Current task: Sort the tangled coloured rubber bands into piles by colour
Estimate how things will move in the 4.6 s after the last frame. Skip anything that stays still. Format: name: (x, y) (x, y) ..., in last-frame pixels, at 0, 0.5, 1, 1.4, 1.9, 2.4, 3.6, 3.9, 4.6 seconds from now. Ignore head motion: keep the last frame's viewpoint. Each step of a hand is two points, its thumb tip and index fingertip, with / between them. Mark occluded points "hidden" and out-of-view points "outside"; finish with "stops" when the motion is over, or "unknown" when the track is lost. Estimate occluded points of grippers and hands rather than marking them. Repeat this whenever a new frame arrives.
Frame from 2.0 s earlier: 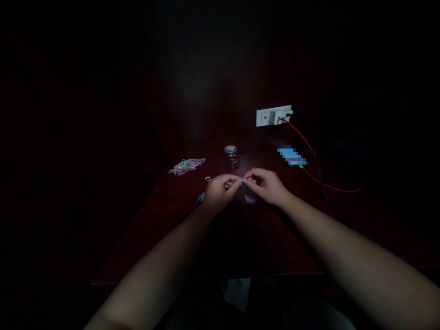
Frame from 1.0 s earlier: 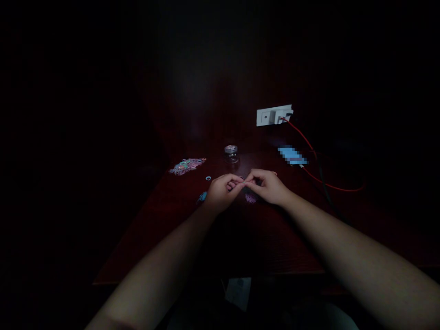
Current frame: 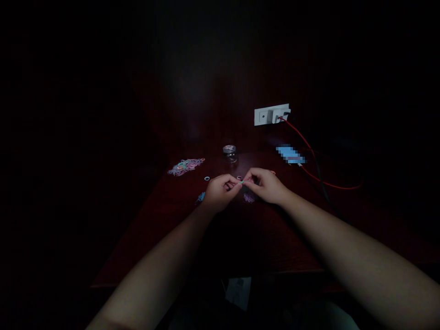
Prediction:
left hand: (241, 185)/(240, 185) (236, 187)/(234, 189) (238, 183)/(237, 183) (239, 184)/(239, 181) (238, 183)/(236, 183) (233, 178)/(231, 179) (242, 184)/(239, 182) stops

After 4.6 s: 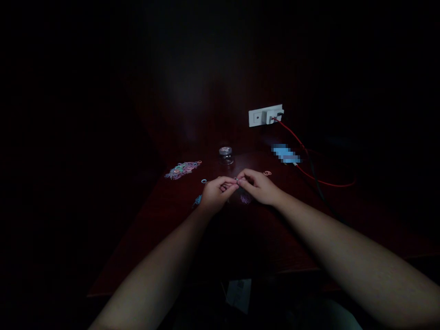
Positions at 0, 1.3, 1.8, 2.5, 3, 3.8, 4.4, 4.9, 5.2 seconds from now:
green rubber band: hidden (236, 184) (238, 181) (250, 173) stops
left hand: (238, 186)/(237, 184) (236, 186)/(236, 183) (236, 186)/(236, 181) (236, 183)/(237, 181) (235, 183)/(235, 181) (236, 183)/(237, 182) (235, 183)/(237, 182) (232, 183)/(233, 181) (212, 180)/(215, 179)
right hand: (239, 182)/(238, 184) (240, 182)/(240, 185) (244, 178)/(241, 180) (256, 171)/(255, 171) (256, 173)/(255, 172) (257, 175)/(252, 174) (257, 179)/(252, 178) (265, 172)/(258, 169) (258, 171)/(259, 175)

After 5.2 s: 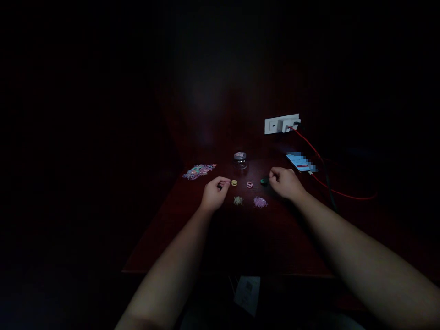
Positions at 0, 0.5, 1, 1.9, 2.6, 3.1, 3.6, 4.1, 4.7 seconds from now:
thin purple rubber band: hidden hidden hidden (193, 184) (204, 182) (250, 186) (253, 187) (256, 188) (256, 191)
left hand: (228, 183)/(229, 182) (202, 186)/(198, 181) (194, 185)/(193, 181) (192, 188)/(191, 183) (203, 185)/(202, 185) (247, 186)/(247, 183) (249, 190)/(251, 187) (252, 189)/(253, 188) (253, 193)/(253, 192)
right hand: (272, 178)/(272, 181) (268, 183)/(268, 186) (268, 183)/(268, 186) (269, 184)/(267, 186) (299, 173)/(296, 175) (286, 170)/(282, 170) (270, 180)/(267, 180) (259, 191)/(259, 191) (260, 190)/(259, 192)

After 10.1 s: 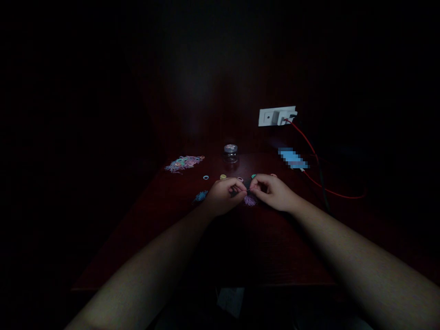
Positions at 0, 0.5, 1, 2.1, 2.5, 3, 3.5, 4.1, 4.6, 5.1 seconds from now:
left hand: (245, 193)/(245, 192) (243, 190)/(242, 190) (245, 194)/(244, 194) (246, 197)/(244, 196) (248, 200)/(246, 200) (248, 198)/(245, 198) (248, 198)/(245, 196) (243, 188)/(243, 191) (244, 190)/(244, 193) (218, 176)/(217, 178)

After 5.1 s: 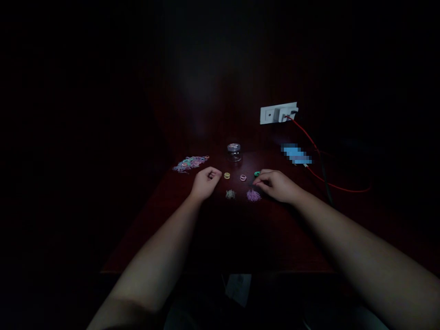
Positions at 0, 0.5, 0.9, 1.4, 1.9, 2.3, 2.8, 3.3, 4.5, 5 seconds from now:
left hand: (221, 174)/(221, 176) (184, 180)/(182, 176) (184, 176)/(181, 174) (185, 176)/(182, 175) (184, 176)/(181, 174) (180, 177)/(179, 172) (181, 177)/(180, 173) (180, 174)/(179, 176) (180, 171)/(180, 170) (180, 171)/(180, 170)

